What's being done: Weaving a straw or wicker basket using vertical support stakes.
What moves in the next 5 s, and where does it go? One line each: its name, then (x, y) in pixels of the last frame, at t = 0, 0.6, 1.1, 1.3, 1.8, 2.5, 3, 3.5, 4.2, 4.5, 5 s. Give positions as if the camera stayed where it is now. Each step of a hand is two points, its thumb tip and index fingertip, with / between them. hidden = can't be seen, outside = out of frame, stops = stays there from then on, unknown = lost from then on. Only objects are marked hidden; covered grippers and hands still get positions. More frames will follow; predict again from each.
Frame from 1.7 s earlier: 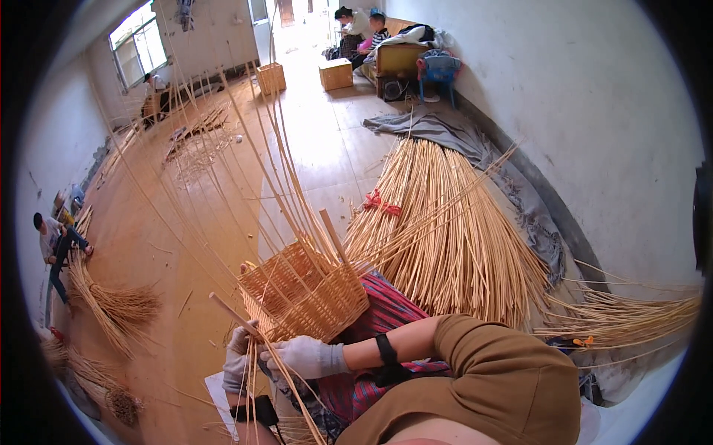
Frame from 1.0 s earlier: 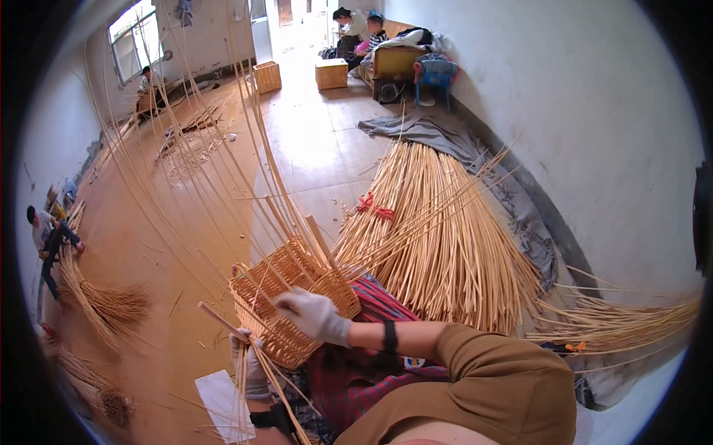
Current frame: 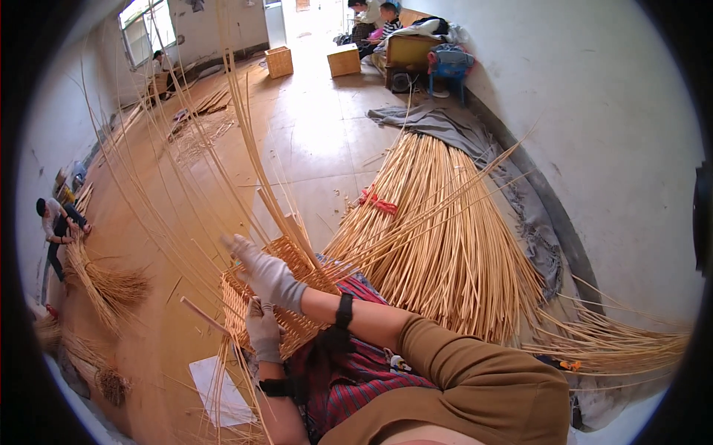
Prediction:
partly woven wicker basket with upright stakes: (278, 295) (275, 299) (268, 301) (280, 296) (264, 301) (269, 303) (269, 305) (273, 301) (275, 298) (274, 302) (269, 301)
left hand: (266, 296)/(269, 302) (310, 306)/(298, 276) (317, 291)/(293, 272) (278, 303)/(272, 290) (295, 223)/(279, 205) (245, 332)/(225, 331) (241, 293)/(242, 291) (253, 310)/(254, 305) (248, 323)/(251, 319) (239, 309)/(243, 306) (236, 349)/(239, 350)
right hand: (240, 261)/(224, 237) (305, 220)/(318, 185) (292, 324)/(273, 304) (299, 269)/(300, 252) (298, 263)/(305, 253) (305, 261)/(306, 245) (271, 343)/(265, 338) (266, 355)/(259, 349) (276, 341)/(271, 336) (274, 297)/(270, 300) (272, 286)/(269, 292)

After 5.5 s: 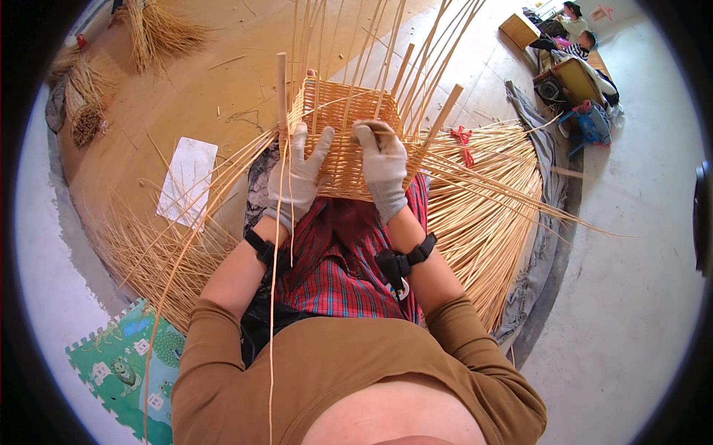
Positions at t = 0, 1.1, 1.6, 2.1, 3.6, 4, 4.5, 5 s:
partly woven wicker basket with upright stakes: (348, 140) (355, 138) (360, 138) (358, 138) (366, 143) (354, 137) (350, 134) (347, 133)
left hand: (323, 174)/(332, 129) (371, 169)/(385, 138) (268, 177)/(267, 169) (280, 138)/(281, 130) (276, 145)/(281, 119) (291, 146)/(304, 123) (303, 136)/(300, 126) (301, 157)/(291, 143)
right hand: (362, 125)/(359, 121) (431, 172)/(437, 157) (300, 189)/(295, 175) (262, 180)/(257, 152) (263, 183)/(262, 162) (286, 195)/(286, 186) (322, 97)/(337, 60) (390, 143)/(399, 135)

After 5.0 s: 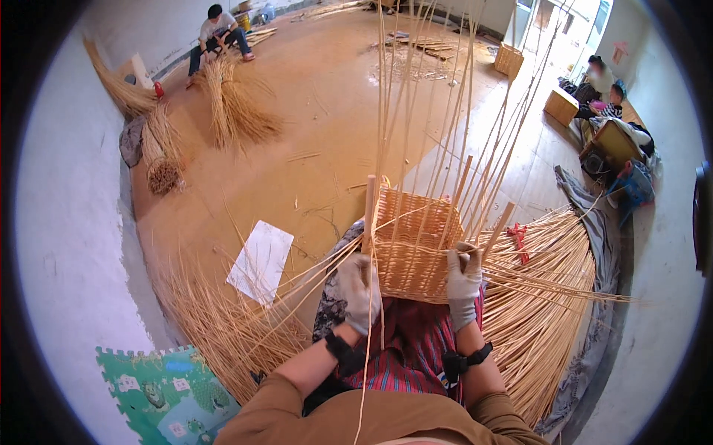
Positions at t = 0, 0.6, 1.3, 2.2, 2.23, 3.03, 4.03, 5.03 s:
left hand: (374, 264)/(367, 251) (426, 244)/(419, 236) (449, 275)/(457, 252) (363, 266)/(357, 249) (362, 263)/(356, 248) (369, 256)/(360, 245) (414, 262)/(423, 233) (433, 268)/(451, 247)
right hand: (451, 253)/(458, 245) (477, 229)/(497, 210) (458, 259)/(474, 239) (368, 194)/(387, 200) (371, 195)/(391, 196) (402, 224)/(396, 210) (459, 249)/(468, 235) (508, 269)/(511, 247)

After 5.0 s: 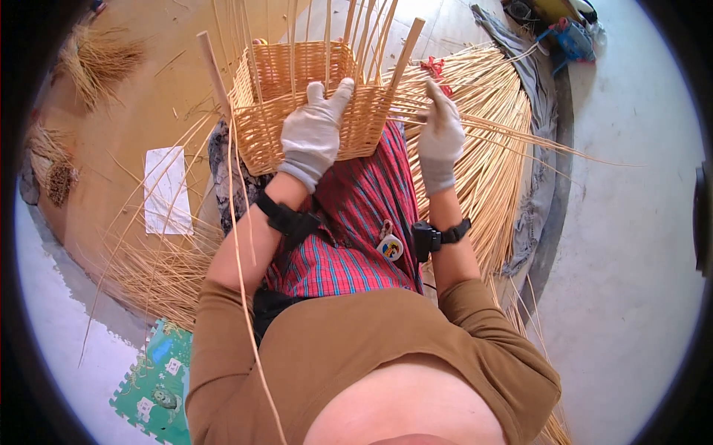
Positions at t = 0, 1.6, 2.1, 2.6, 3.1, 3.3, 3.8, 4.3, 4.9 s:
partly woven wicker basket with upright stakes: (309, 107) (303, 103) (300, 100) (286, 100) (283, 107) (288, 103) (296, 102) (299, 105) (308, 100)
left hand: (330, 118)/(345, 87) (292, 130)/(277, 106) (279, 133)/(278, 112) (245, 129)/(211, 101) (227, 100)/(228, 96) (234, 93)/(237, 92) (260, 119)/(247, 103) (293, 137)/(276, 88) (245, 127)/(213, 118)
right hand: (429, 102)/(427, 74) (342, 84)/(342, 72) (333, 144)/(326, 123) (235, 193)/(222, 171) (169, 62)/(171, 53) (211, 5)/outside (311, 181)/(293, 181) (289, 13)/outside (220, 191)/(203, 164)

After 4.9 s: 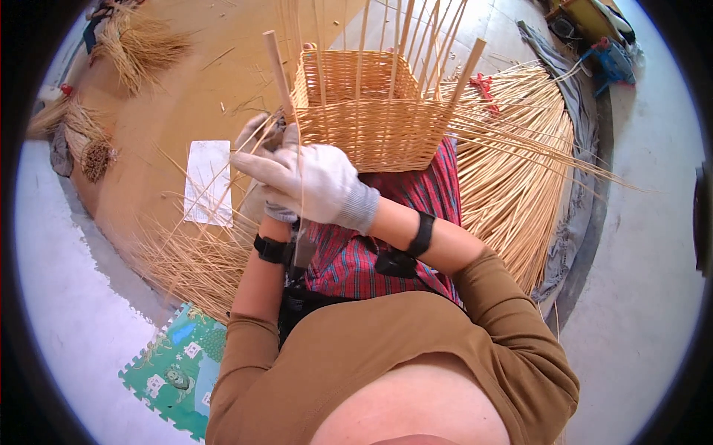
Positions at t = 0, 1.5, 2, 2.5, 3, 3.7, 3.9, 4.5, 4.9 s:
partly woven wicker basket with upright stakes: (365, 111) (382, 115) (363, 114) (357, 111) (356, 107) (354, 107) (351, 105) (343, 111) (339, 114)
left hand: (297, 132)/(263, 119) (379, 129)/(389, 105) (410, 129)/(410, 91) (384, 135)/(379, 108) (379, 120)/(393, 87) (350, 139)/(350, 108) (293, 124)/(271, 115) (321, 105)/(293, 112) (306, 115)/(280, 94)
right hand: (270, 196)/(254, 167) (434, 124)/(433, 110) (428, 58)/(439, 40) (417, 95)/(422, 81) (474, 151)/(473, 131) (429, 116)/(428, 93) (345, 147)/(339, 115) (344, 49)/(348, 14) (385, 127)/(384, 96)

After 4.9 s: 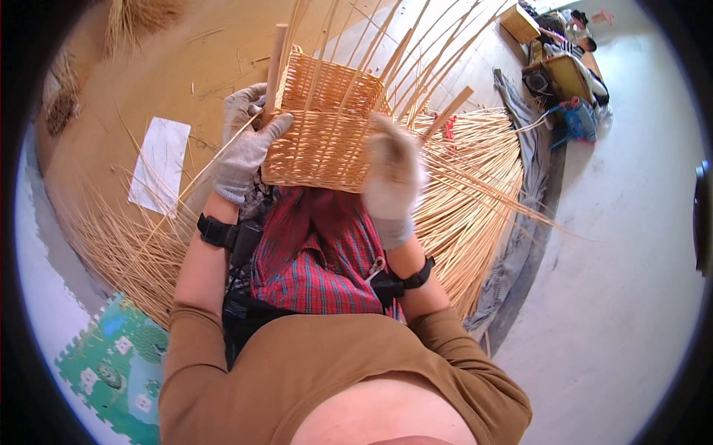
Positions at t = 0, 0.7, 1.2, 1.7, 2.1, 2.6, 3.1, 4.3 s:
partly woven wicker basket with upright stakes: (329, 125) (336, 127) (337, 129) (342, 133) (359, 128) (374, 139) (353, 122) (333, 98)
left hand: (293, 117)/(273, 90) (289, 105)/(282, 100) (270, 97)/(270, 98) (273, 101)/(270, 97) (305, 133)/(297, 120) (411, 170)/(439, 147) (372, 127)/(384, 62) (130, 48)/(139, 21)
right hand: (371, 148)/(380, 119) (322, 59)/(328, 27) (359, 169)/(358, 142) (377, 158)/(376, 140) (359, 280)/(363, 258) (355, 285)/(353, 270) (408, 210)/(403, 199) outside

